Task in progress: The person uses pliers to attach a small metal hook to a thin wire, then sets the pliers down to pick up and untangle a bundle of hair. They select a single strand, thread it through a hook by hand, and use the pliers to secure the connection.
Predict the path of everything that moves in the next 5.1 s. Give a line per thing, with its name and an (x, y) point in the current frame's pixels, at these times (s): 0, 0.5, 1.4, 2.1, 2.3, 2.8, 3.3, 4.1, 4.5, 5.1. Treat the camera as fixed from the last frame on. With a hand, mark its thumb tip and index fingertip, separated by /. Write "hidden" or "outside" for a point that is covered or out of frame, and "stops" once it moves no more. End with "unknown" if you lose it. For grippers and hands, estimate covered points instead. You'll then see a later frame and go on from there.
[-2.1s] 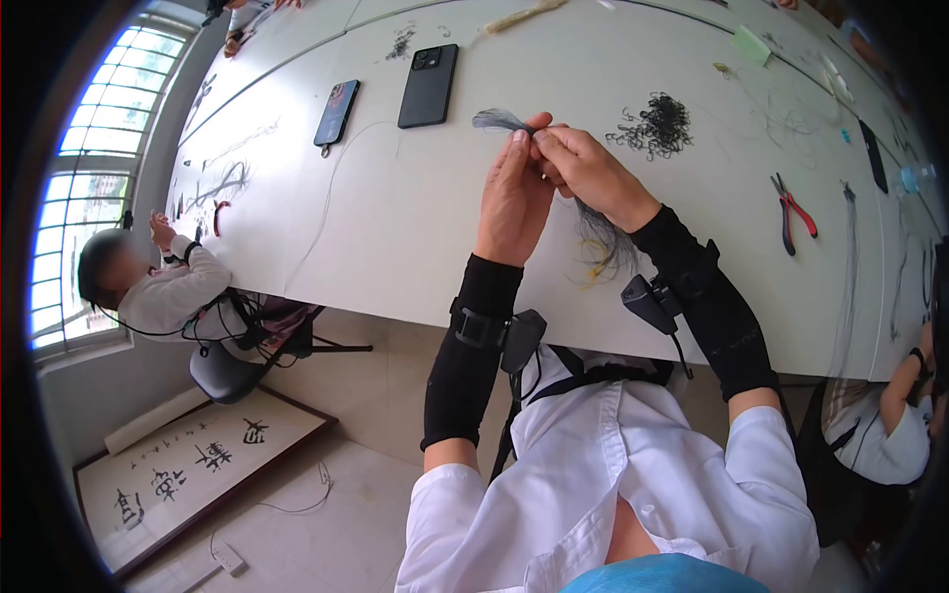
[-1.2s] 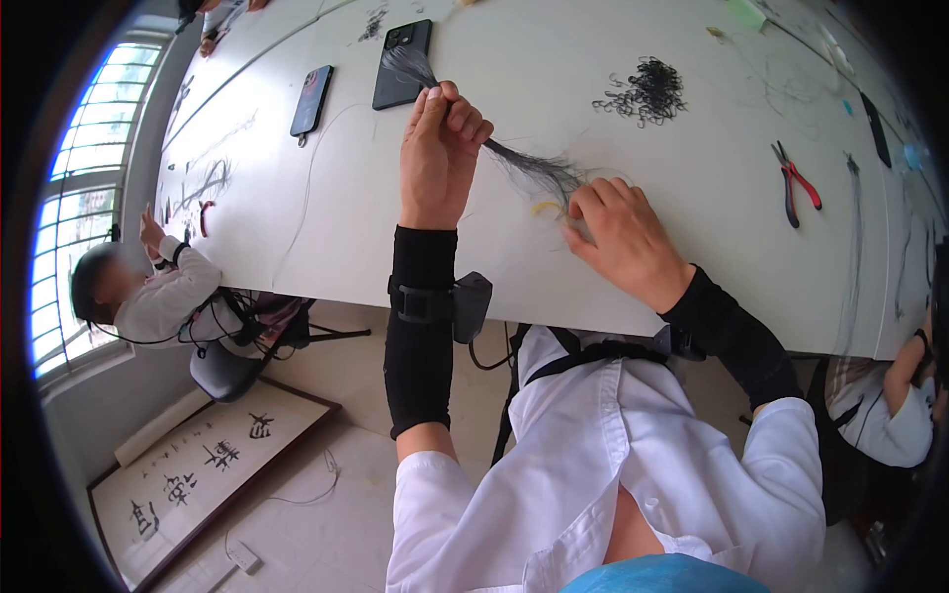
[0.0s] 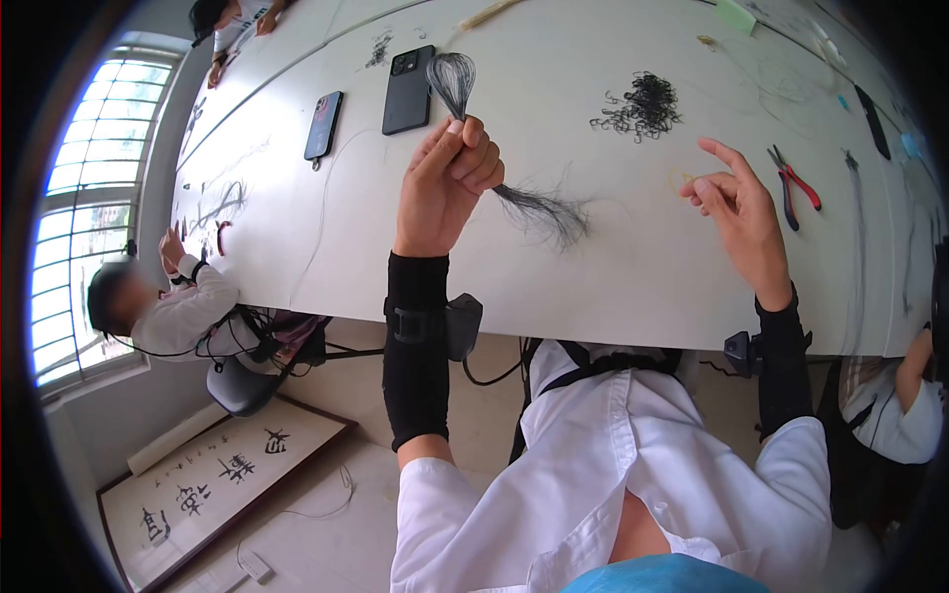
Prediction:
bundle of gray hair-like strands: (489, 178) (579, 188) (568, 193) (552, 185) (558, 188) (574, 194) (569, 186) (574, 174) (581, 174) (579, 187)
yellow rubber band: (687, 182) (601, 140) (590, 150) (596, 155) (597, 158) (585, 145) (556, 124) (577, 110) (577, 123) (591, 124)
left hand: (455, 122)/(468, 143) (585, 141)/(596, 168) (580, 135)/(594, 161) (556, 127)/(573, 148) (565, 130)/(586, 151) (572, 141)/(584, 162) (564, 127)/(575, 126) (576, 123)/(578, 105) (564, 122)/(577, 121) (588, 133)/(589, 157)
right hand: (699, 179)/(693, 153) (615, 125)/(596, 118) (606, 148)/(593, 148) (616, 139)/(599, 144) (605, 141)/(596, 147) (601, 141)/(585, 138) (593, 149)/(587, 152) (591, 140)/(594, 141) (596, 139)/(599, 141) (603, 126)/(602, 124)

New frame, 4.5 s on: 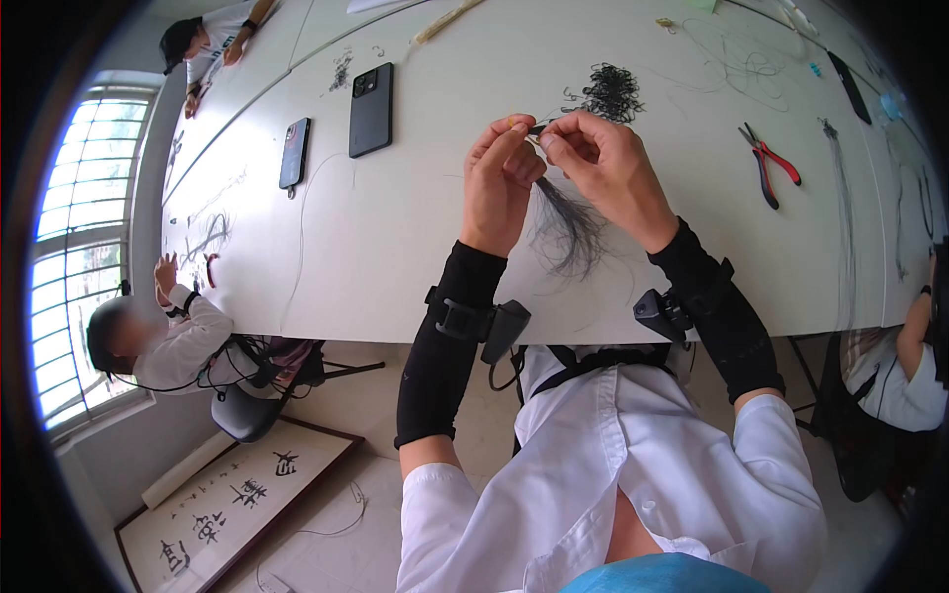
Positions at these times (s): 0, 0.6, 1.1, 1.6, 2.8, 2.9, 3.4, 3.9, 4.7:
bundle of gray hair-like strands: (538, 178) (538, 191) (543, 196) (542, 203) (545, 198) (546, 200) (543, 200) (544, 201) (541, 191)
yellow rubber band: (525, 127) (539, 126) (551, 137) (556, 147) (568, 147) (569, 147) (564, 150) (562, 151) (564, 141)
left hand: (516, 127)/(529, 124) (541, 135)/(546, 159) (566, 146)/(553, 156) (565, 151)/(558, 166) (556, 145)/(565, 159) (559, 145)/(568, 158) (556, 148)/(563, 158) (560, 149)/(563, 161) (554, 145)/(556, 140)
right hand: (548, 141)/(553, 142) (553, 126)/(554, 124) (555, 122)/(554, 123) (558, 139)/(556, 131) (573, 157)/(583, 154) (574, 160)/(584, 156) (575, 156)/(578, 146) (568, 164)/(577, 151) (571, 139)/(567, 148)

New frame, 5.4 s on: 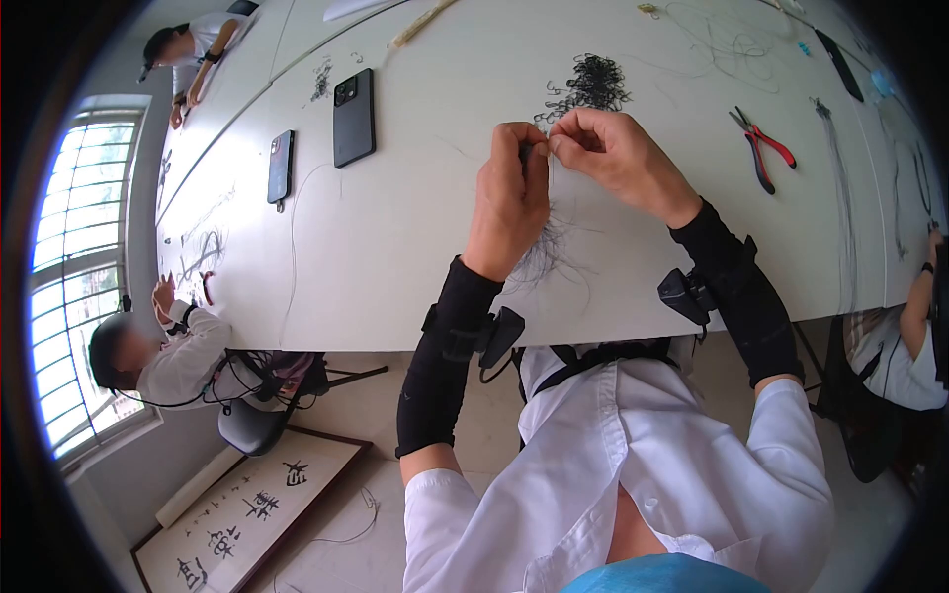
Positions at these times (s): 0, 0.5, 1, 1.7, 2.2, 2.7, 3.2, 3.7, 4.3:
right hand: (553, 146)/(554, 149) (551, 141)/(552, 162) (565, 132)/(564, 131) (566, 122)/(577, 118) (562, 136)/(566, 131) (569, 139)/(565, 152) (567, 148)/(561, 162) (573, 154)/(575, 162) (577, 152)/(581, 161)

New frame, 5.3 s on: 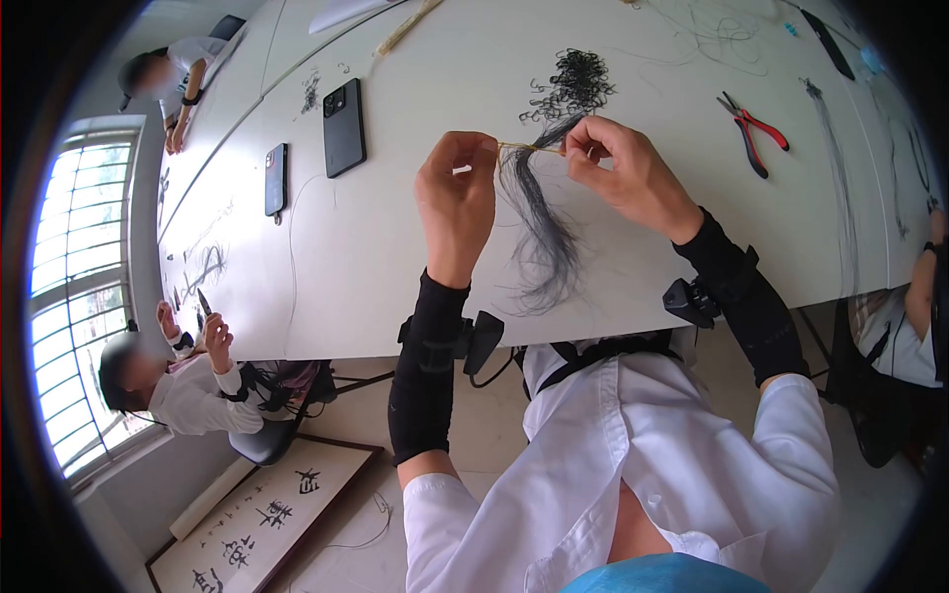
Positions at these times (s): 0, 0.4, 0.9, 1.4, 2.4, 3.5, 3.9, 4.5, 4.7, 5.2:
bundle of gray hair-like strands: (534, 200) (526, 203) (529, 202) (508, 210) (500, 210) (497, 210) (496, 210) (493, 208) (493, 208) (484, 213)
yellow rubber band: (531, 147) (526, 151) (528, 156) (508, 148) (487, 145) (510, 153) (507, 153) (502, 150) hidden hidden
left hand: (487, 143)/(489, 146) (481, 145)/(486, 152) (517, 157)/(532, 164) (502, 154)/(511, 169) (498, 153)/(514, 163) (518, 162)/(519, 169) (517, 159)/(518, 168) (507, 154)/(510, 167) (506, 154)/(509, 168) (483, 155)/(499, 167)
right hand: (568, 162)/(581, 157) (576, 163)/(585, 160) (572, 134)/(563, 105) (569, 101)/(542, 101) (565, 96)/(553, 102) (547, 132)/(537, 152) (551, 134)/(540, 142) (543, 123)/(539, 147) (549, 118)/(536, 141) (547, 155)/(540, 114)

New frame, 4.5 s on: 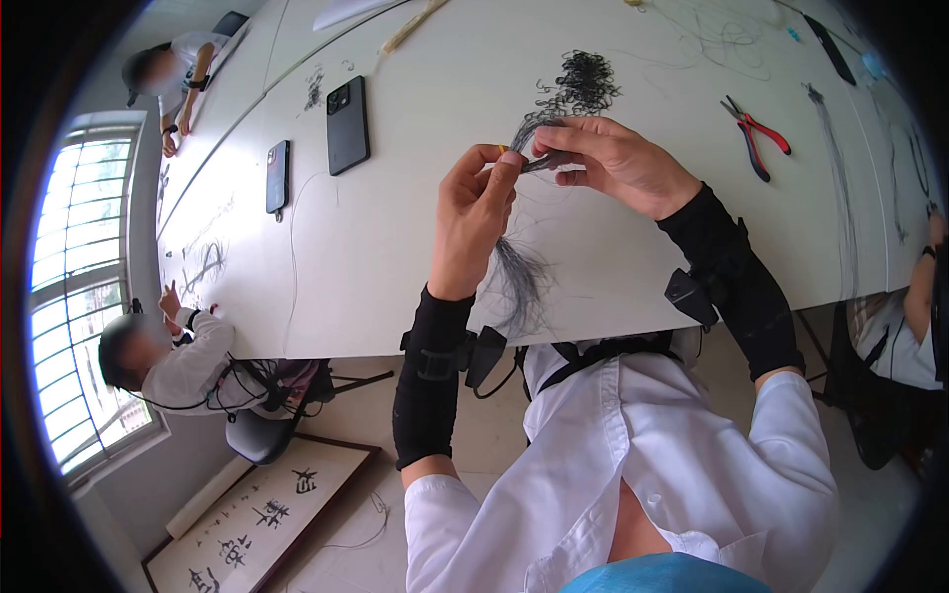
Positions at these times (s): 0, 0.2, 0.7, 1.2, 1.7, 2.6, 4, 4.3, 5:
bundle of gray hair-like strands: (497, 208) (496, 208) (487, 213) (476, 206) (428, 36) (433, 69) stops
yellow rubber band: (507, 150) hidden hidden hidden outside (419, 90) stops
small black metal hook: hidden hidden hidden hidden hidden hidden (535, 104) (505, 103) (574, 122)
single thin strand: hidden hidden hidden hidden hidden hidden (663, 39) (649, 57) (597, 115)
left hand: (514, 154)/(516, 167) (513, 153)/(516, 168) (490, 154)/(505, 166) (434, 136)/(478, 146) (407, 147)/(419, 143) (380, 196)/(381, 178) (527, 107)/(524, 94) (518, 98)/(512, 99) (562, 121)/(564, 115)
right hand: (551, 123)/(546, 148) (557, 119)/(543, 141) (553, 155)/(547, 115) (529, 94)/(552, 57) outside (667, 40)/(667, 30) (684, 29)/(686, 34) (658, 58)/(661, 66) (604, 114)/(603, 119)

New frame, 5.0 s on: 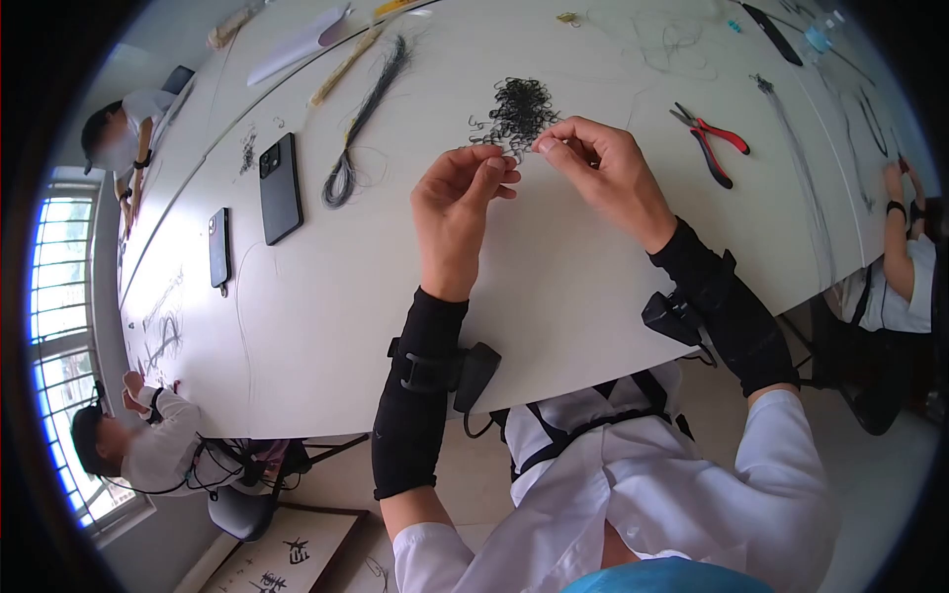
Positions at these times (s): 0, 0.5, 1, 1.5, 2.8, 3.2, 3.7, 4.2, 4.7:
small black metal hook: (512, 159) (532, 163) (532, 162) (529, 161) (529, 166) (518, 161) (528, 159) stops
single thin strand: (537, 147) (538, 158) (536, 159) (534, 158) (533, 168) (522, 183) (532, 158) stops
left hand: (498, 159)/(500, 152) (530, 168)/(528, 164) (529, 166)/(529, 165) (518, 165)/(530, 167) (521, 163)/(528, 167) (509, 153)/(522, 168) (523, 161)/(515, 164) stops
right hand: (544, 144)/(544, 150) (542, 154)/(546, 164) (542, 157)/(546, 168) (543, 155)/(547, 165) (545, 176)/(545, 173) (536, 192)/(537, 191) (542, 167)/(539, 146) (542, 164)/(546, 155) (547, 163)/(549, 161)

